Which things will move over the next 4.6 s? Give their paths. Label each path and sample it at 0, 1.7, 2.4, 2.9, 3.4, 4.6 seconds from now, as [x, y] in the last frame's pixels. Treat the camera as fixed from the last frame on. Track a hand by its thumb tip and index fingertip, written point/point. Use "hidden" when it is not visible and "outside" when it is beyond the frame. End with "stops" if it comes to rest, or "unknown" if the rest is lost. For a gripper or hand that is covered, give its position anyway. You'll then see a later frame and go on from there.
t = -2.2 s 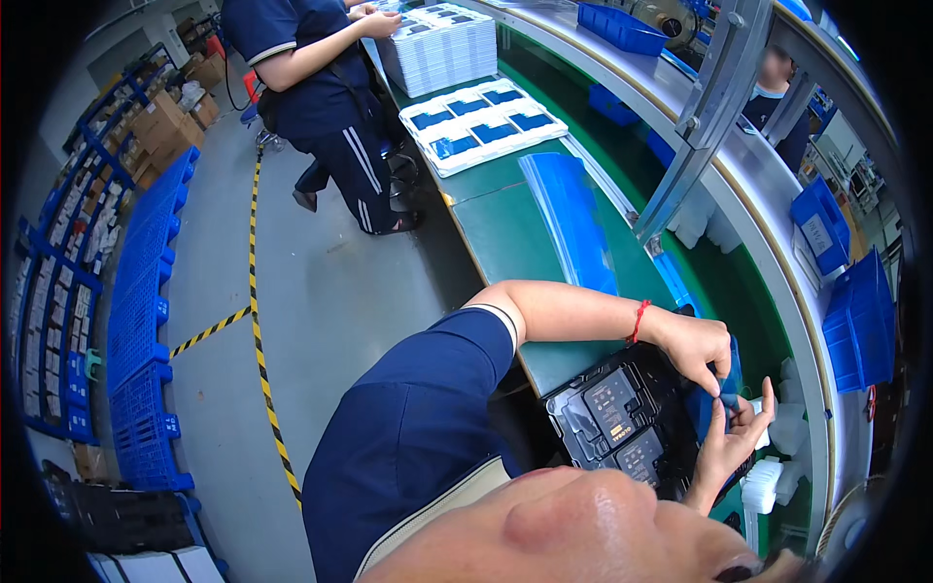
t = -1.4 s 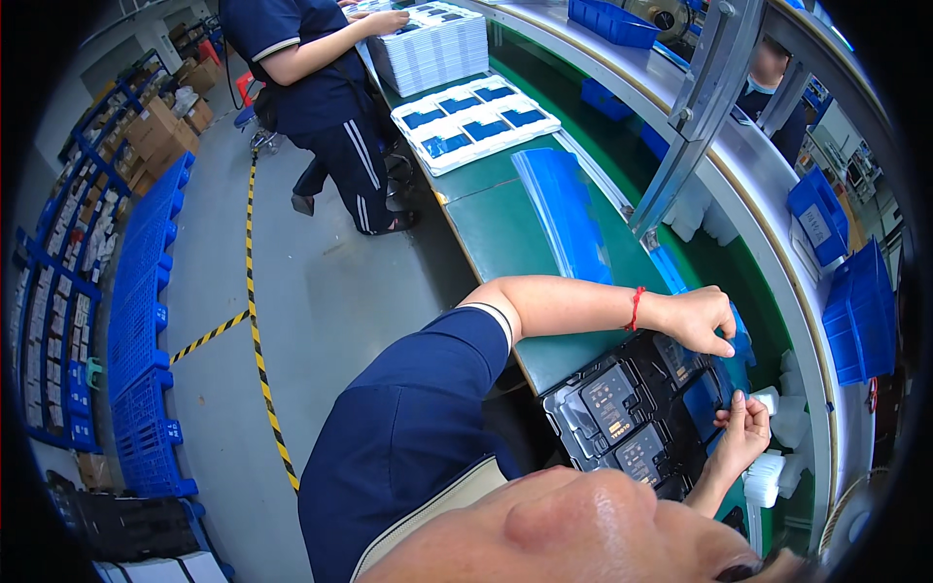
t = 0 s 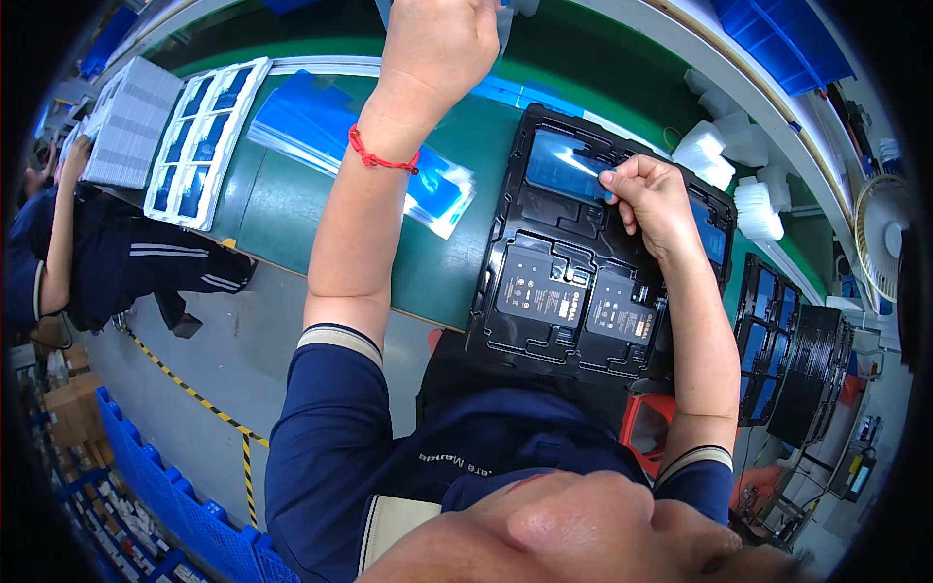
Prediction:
clear backing strip for blue films: [503, 26] [503, 33] [586, 103] [622, 165] [585, 90] [618, 143]
blue protective film: hidden hidden hidden [664, 173] [743, 150] [713, 306]
left hand: outside outside [604, 76]/[625, 37] [638, 173]/[663, 132] [609, 93]/[574, 84] [628, 149]/[639, 133]
right hand: [601, 173]/[612, 181] [595, 176]/[604, 184] [671, 152]/[684, 140] [654, 175]/[655, 160] [754, 159]/[756, 144] [720, 285]/[718, 286]

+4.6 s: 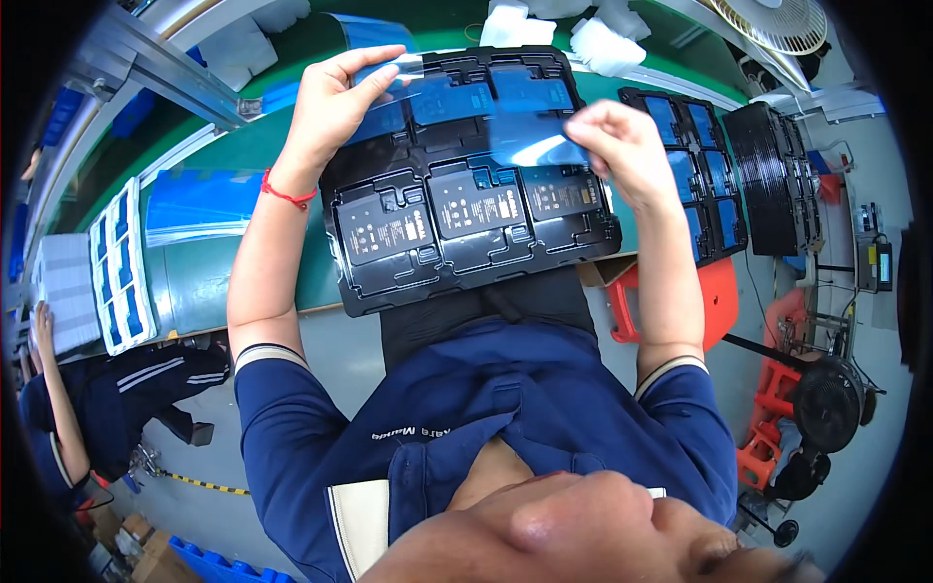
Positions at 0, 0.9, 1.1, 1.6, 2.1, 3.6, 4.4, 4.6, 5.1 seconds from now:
clear backing strip for blue films: [388, 70] [396, 85] [395, 84] [396, 83] [397, 83] [418, 85] [409, 93] [401, 90] [291, 50]
blue protective film: [535, 141] [563, 189] [563, 189] [561, 190] [557, 192] [548, 192] stops
blue protective film: hidden hidden hidden hidden hidden [428, 77] [441, 84] [440, 86] [519, 95]
left hand: [395, 69]/[404, 49] [399, 84]/[406, 64] [399, 84]/[406, 64] [399, 85]/[406, 66] [397, 86]/[404, 66] [418, 81]/[426, 69] [416, 90]/[409, 80] [404, 72]/[401, 77] [234, 34]/[224, 23]
right hand: [569, 126]/[572, 129] [589, 176]/[596, 180] [588, 175]/[595, 179] [587, 178]/[591, 180] [580, 185]/[589, 186] [446, 81]/[448, 68] [450, 92]/[465, 8] [466, 69]/[467, 56] [571, 107]/[570, 107]

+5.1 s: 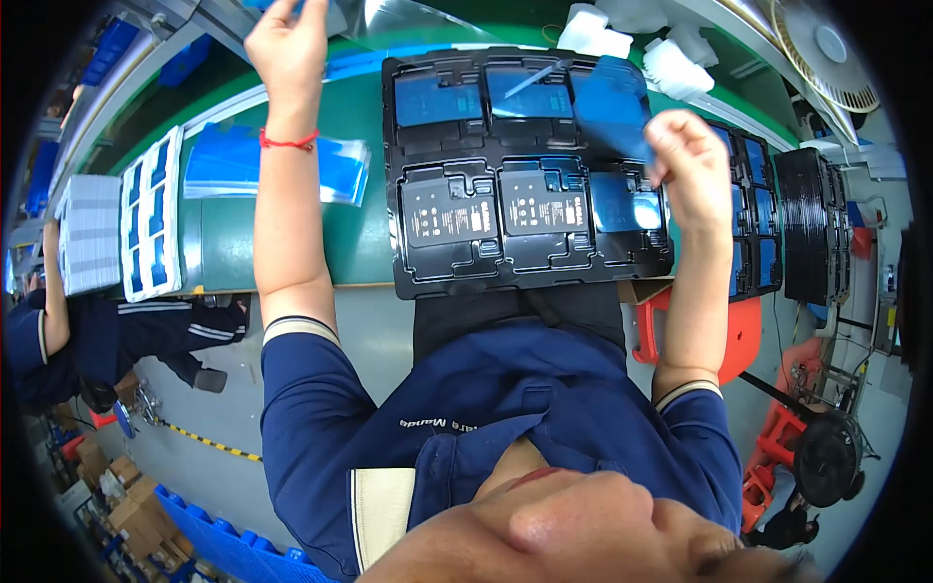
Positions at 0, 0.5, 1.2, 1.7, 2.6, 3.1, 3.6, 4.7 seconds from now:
clear backing strip for blue films: [372, 17] [353, 49] [365, 49] [364, 50] [366, 44] [448, 39] [477, 72] [389, 78]
blue protective film: [612, 108] [548, 203] [549, 203] [549, 203] [542, 205] stops
blue protective film: hidden hidden hidden hidden hidden [444, 22] [483, 66] outside
left hand: outside outside outside outside outside [451, 26]/outside [467, 71]/outside [308, 25]/[318, 9]
right hand: [650, 127]/[649, 127] [579, 196]/[585, 200] [579, 194]/[584, 198] [578, 196]/[584, 199] [574, 206]/[585, 197] [524, 89]/[533, 46] [495, 80]/[494, 63] [627, 19]/[621, 19]

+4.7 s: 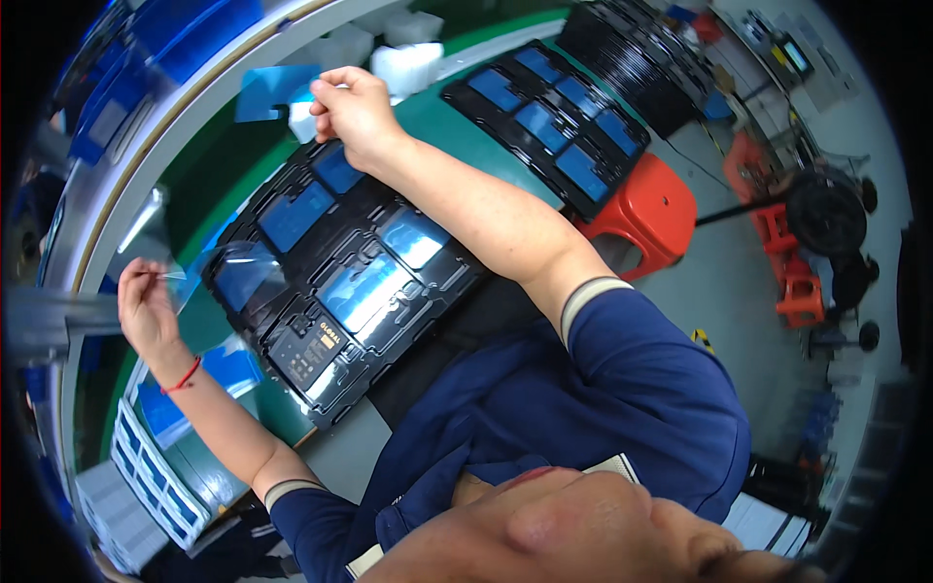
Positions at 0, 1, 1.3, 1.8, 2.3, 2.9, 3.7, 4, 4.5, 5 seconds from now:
clear backing strip for blue films: [219, 271] [248, 278] [166, 315] [178, 316] [185, 316] stops
blue protective film: [277, 92] [265, 221] [310, 305] [315, 337] stops
left hand: [142, 277]/[138, 261] [204, 228]/[204, 205] [86, 290]/[76, 283] [111, 259]/[95, 251] [117, 253]/[103, 244] [120, 251]/[107, 242] stops
right hand: [316, 84]/[315, 87] [278, 180]/[281, 174] [335, 275]/[345, 269] [331, 308]/[341, 305] [329, 309]/[336, 306] [336, 309]/[341, 307] [336, 311]/[341, 310] [338, 312]/[344, 311] [343, 293]/[318, 262] [340, 274]/[339, 270]

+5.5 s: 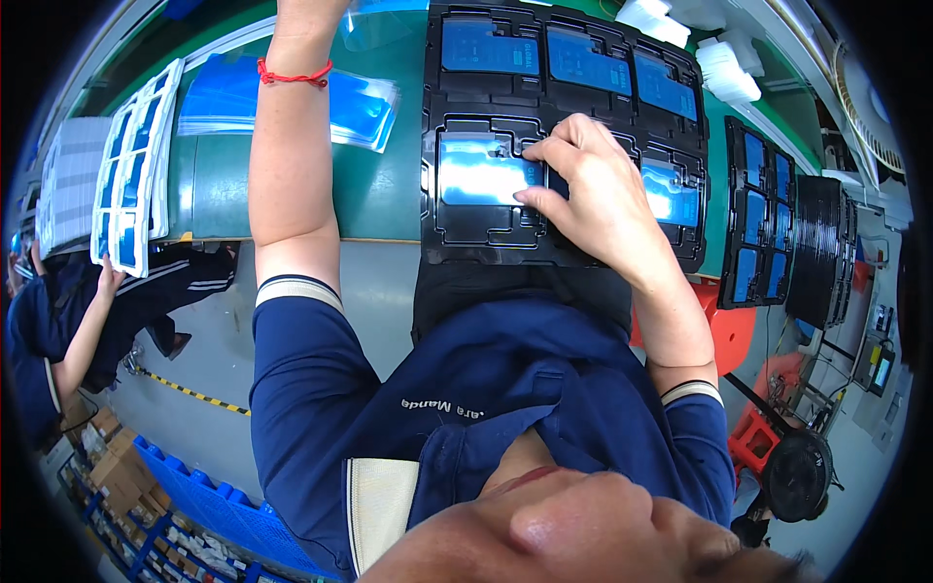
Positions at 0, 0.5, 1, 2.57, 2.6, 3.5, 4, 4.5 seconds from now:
black plastic battery tray: [580, 125] [580, 125] [580, 125] [580, 125] [580, 125] [580, 125] [589, 119] [611, 119]
clear backing strip for blue films: [376, 25] [378, 27] [385, 10] outside outside outside outside outside
blue protective film: [490, 48] [490, 48] [490, 48] [490, 48] [490, 48] [490, 48] [491, 45] [520, 38]
blue protective film: [671, 194] [671, 194] [671, 194] [671, 194] [671, 194] [671, 194] [697, 190] [710, 218]
blue protective film: [574, 179] [574, 179] [574, 179] [574, 179] [574, 179] [574, 179] [596, 173] [609, 185]
blue protective film: [490, 172] [485, 174] [487, 171] [490, 173] [490, 173] [490, 173] [488, 171] [515, 176]
right hand: [533, 192]/[541, 154] [535, 200]/[541, 155] [533, 194]/[539, 158] [712, 244]/[719, 233] [704, 231]/[710, 217] [702, 172]/[703, 165] [732, 138]/[701, 125] [752, 172]/[731, 138]

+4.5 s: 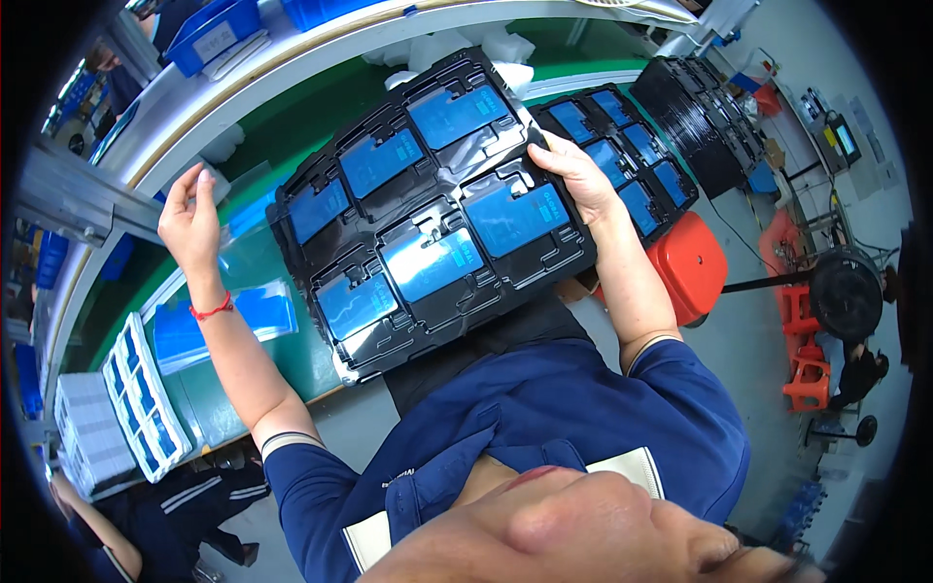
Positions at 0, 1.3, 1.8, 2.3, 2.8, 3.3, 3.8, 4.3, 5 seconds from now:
black plastic battery tray: [415, 207] [618, 145] [614, 141] [613, 142] [612, 143] [621, 142] stops
clear backing strip for blue films: [233, 181] [229, 185] [233, 182] [233, 183] [235, 183] [446, 227] [630, 286] hidden hidden
blue protective film: [316, 208] [572, 111] stops
blue protective film: [515, 214] [639, 198] [636, 196] [631, 192] [637, 190] [710, 195] [710, 195] [710, 195] hidden
blue protective film: [430, 258] [608, 152] stops
blue protective film: [356, 303] [610, 94] [606, 95] [604, 95] [604, 95] [609, 96] [609, 96] [609, 96] hidden
left hand: [203, 173]/[199, 165] [211, 177]/[206, 168] [214, 176]/[210, 167] [216, 176]/[213, 168] [221, 176]/[217, 168] [418, 268]/[432, 252] [283, 264]/[265, 245] [260, 311]/[233, 314] [270, 304]/[236, 313]
right hand: [530, 146]/[504, 136] [672, 194]/[667, 190] [665, 190]/[670, 191] [634, 201]/[671, 180] [638, 203]/[670, 189] [450, 347]/[437, 243] [634, 278]/[613, 265] [595, 244]/[591, 251] [622, 345]/[564, 323]

